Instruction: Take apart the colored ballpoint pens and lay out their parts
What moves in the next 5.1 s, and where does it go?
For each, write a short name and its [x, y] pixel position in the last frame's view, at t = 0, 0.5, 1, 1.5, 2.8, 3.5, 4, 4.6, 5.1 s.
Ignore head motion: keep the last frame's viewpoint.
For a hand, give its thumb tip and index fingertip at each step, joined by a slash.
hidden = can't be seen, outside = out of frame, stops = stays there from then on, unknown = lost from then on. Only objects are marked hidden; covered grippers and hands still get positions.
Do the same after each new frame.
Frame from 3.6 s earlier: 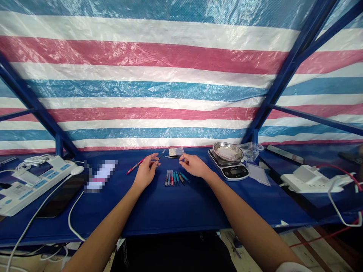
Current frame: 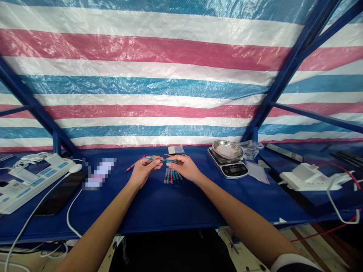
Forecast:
clear pen barrel with blue grip: [152, 159] [153, 158] [153, 158] [154, 159] [140, 163] [137, 169] [137, 169] [137, 169] hidden
blue pen top: [171, 161] [168, 163] [167, 161] [167, 159] [146, 158] [144, 159] [144, 159] [144, 159] hidden
clear pen barrel with gray grip: [166, 175] [166, 175] [166, 175] [166, 175] [166, 175] [165, 173] [164, 166] [163, 167] [156, 162]
thin ink refill: hidden hidden hidden hidden hidden [174, 156] [170, 164] [169, 166] [156, 149]
left hand: [159, 161]/[159, 158] [159, 160]/[159, 159] [159, 160]/[159, 159] [161, 162]/[160, 155] [141, 163]/[141, 162] [165, 175]/[167, 169] [161, 167]/[163, 166] [165, 166]/[170, 166] [156, 157]/[155, 150]
right hand: [167, 165]/[166, 161] [167, 167]/[169, 161] [168, 163]/[167, 164] [171, 159]/[170, 162] [169, 162]/[169, 164] [181, 157]/[177, 156] [177, 163]/[172, 165] [174, 164]/[170, 166] [176, 180]/[172, 167]

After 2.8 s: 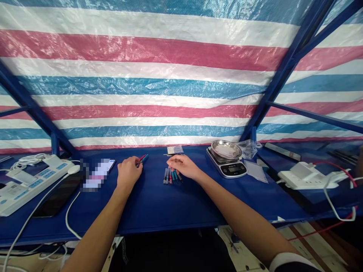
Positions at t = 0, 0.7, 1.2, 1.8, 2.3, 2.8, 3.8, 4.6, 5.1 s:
clear pen barrel with blue grip: [139, 163] [136, 170] stops
clear pen barrel with gray grip: [165, 176] [164, 173] [162, 166] [162, 167] [155, 162] [155, 162] [158, 166] [157, 162] [157, 159]
black pen top: [179, 176] [179, 176] [179, 176] [179, 176] [179, 176] [180, 176] [175, 164] [172, 161] [172, 159]
thin ink refill: hidden [173, 156] [169, 164] [168, 166] [154, 149] [154, 148] [166, 166] [165, 162] hidden
left hand: [140, 163]/[140, 162] [164, 175]/[166, 169] [160, 167]/[162, 166] [164, 167]/[169, 166] [155, 157]/[154, 150] [155, 158]/[155, 153] [157, 167]/[158, 166] [162, 164]/[159, 157] [161, 162]/[160, 159]
right hand: [168, 163]/[168, 164] [180, 157]/[176, 156] [176, 163]/[171, 165] [173, 164]/[169, 166] [175, 180]/[171, 167] [182, 186]/[173, 172] [180, 163]/[177, 164] [172, 162]/[171, 158] [173, 160]/[175, 154]

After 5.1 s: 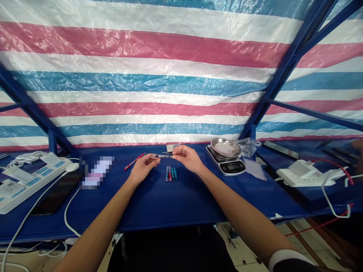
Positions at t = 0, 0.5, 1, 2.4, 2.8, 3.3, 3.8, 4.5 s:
clear pen barrel with gray grip: [157, 156] [158, 158] [158, 157] [158, 156] [158, 156] [162, 161] [163, 169] [158, 158]
black pen top: [172, 156] [172, 157] [172, 156] [171, 153] [171, 153] [172, 154] [170, 160] [154, 146]
left hand: [160, 160]/[160, 157] [159, 158]/[158, 151] [158, 158]/[159, 155] [158, 158]/[160, 155] [158, 157]/[158, 154] [162, 163]/[163, 160] [165, 164]/[169, 163] [158, 157]/[157, 154]
right hand: [173, 157]/[174, 152] [173, 158]/[174, 152] [174, 157]/[175, 152] [176, 150]/[176, 153] [176, 150]/[177, 155] [176, 152]/[177, 151] [171, 157]/[171, 159] [174, 150]/[173, 156]

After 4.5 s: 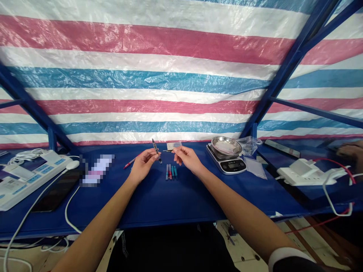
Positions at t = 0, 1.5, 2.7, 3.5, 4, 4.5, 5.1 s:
clear pen barrel with gray grip: [158, 156] [138, 161] [134, 165] stops
black pen top: [154, 144] [145, 155] stops
clear pen barrel with teal grip: [167, 172] [167, 172] [167, 170] [159, 160] [160, 162] [154, 156] [156, 160]
thin ink refill: hidden hidden [174, 152] [170, 158] [167, 162] [151, 141] [155, 146]
left hand: [158, 156]/[157, 152] [138, 159]/[140, 157] [171, 175]/[171, 165] [158, 162]/[160, 161] [162, 164]/[166, 159] [155, 153]/[153, 147] [158, 155]/[159, 152]
right hand: [174, 149]/[173, 154] [172, 153]/[172, 157] [181, 153]/[178, 152] [178, 157]/[174, 158] [175, 159]/[170, 162] [172, 165]/[177, 168] [171, 170]/[175, 173]

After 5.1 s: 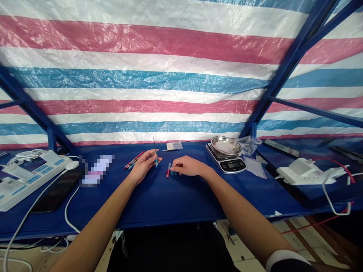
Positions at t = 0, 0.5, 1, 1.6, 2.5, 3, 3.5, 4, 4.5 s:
clear pen barrel with teal grip: [156, 159] [156, 161] [160, 163] [164, 163] [165, 163] [164, 165] [165, 168] stops
teal pen top: [175, 173] [176, 169] [179, 143] [181, 143] [180, 144] [173, 151] [173, 154] stops
thin ink refill: [154, 146] [156, 150] [164, 153] [170, 154] [171, 154] hidden hidden hidden hidden
left hand: [157, 155]/[159, 151] [158, 156]/[159, 152] [162, 162]/[163, 157] [165, 164]/[168, 160] stops
right hand: [171, 169]/[175, 173] [177, 166]/[174, 166] [179, 144]/[179, 149] [179, 143]/[180, 148] [178, 145]/[180, 150] [171, 154]/[172, 159] [172, 154]/[170, 153] stops

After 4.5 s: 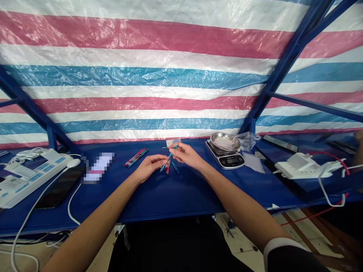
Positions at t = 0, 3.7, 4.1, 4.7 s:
clear pen barrel with teal grip: [164, 165] [124, 155] stops
teal pen top: [174, 150] [135, 147] stops
clear pen barrel with red grip: [168, 168] hidden hidden [161, 149]
left hand: [167, 162]/[169, 159] [164, 152]/[166, 144] [160, 156]/[160, 146] [159, 152]/[163, 152]

